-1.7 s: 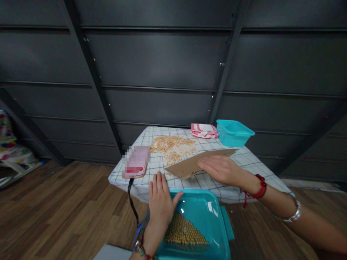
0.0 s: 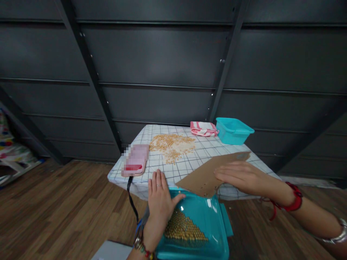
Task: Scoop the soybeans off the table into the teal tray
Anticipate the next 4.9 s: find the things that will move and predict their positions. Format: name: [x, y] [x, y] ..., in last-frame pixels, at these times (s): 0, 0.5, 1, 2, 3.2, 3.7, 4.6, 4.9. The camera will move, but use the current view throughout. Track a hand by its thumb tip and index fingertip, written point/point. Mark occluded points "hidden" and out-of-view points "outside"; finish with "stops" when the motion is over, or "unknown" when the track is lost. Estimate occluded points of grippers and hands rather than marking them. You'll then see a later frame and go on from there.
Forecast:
brown cardboard sheet: [210, 174] [216, 175] [224, 169] [232, 185] [196, 156] [196, 156] [197, 160] [197, 159]
right hand: [229, 176]/[215, 178] [237, 173]/[222, 175] [237, 168]/[224, 169] [256, 182]/[239, 190] [201, 158]/[195, 159] [200, 159]/[195, 160] [203, 164]/[198, 164] [204, 163]/[199, 164]

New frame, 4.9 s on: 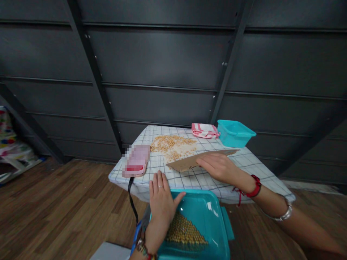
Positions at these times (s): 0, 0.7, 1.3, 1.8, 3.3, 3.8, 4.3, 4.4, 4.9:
brown cardboard sheet: [196, 160] [202, 169] [203, 168] [210, 168] [215, 168] [209, 163] [212, 163] [213, 164] [215, 162]
right hand: [203, 164]/[198, 165] [213, 175]/[205, 175] [217, 171]/[208, 171] [226, 170]/[215, 171] [224, 173]/[214, 174] [214, 166]/[208, 166] [219, 166]/[212, 167] [222, 167]/[214, 168] [221, 164]/[213, 164]

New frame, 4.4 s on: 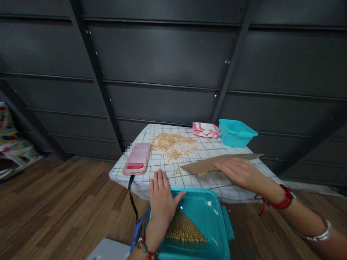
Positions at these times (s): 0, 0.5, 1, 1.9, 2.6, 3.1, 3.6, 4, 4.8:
brown cardboard sheet: [215, 164] [217, 161] [215, 163] [214, 171] [210, 173] [216, 182] [221, 179] [212, 166] [206, 166]
right hand: [224, 167]/[216, 167] [223, 164]/[215, 163] [221, 164]/[215, 164] [224, 174]/[216, 174] [223, 176]/[214, 178] [227, 187]/[221, 189] [240, 181]/[228, 184] [219, 169]/[212, 169] [206, 168]/[202, 168]

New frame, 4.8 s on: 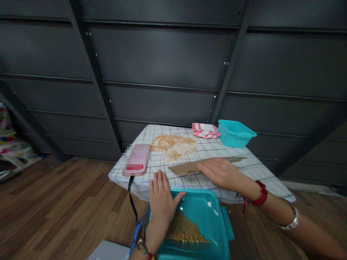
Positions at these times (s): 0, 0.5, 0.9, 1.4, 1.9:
brown cardboard sheet: [203, 166] [207, 152] [205, 152] [205, 151] [206, 155]
right hand: [204, 169]/[200, 168] [208, 153]/[202, 152] [206, 151]/[201, 151] [204, 152]/[200, 152] [206, 157]/[201, 157]

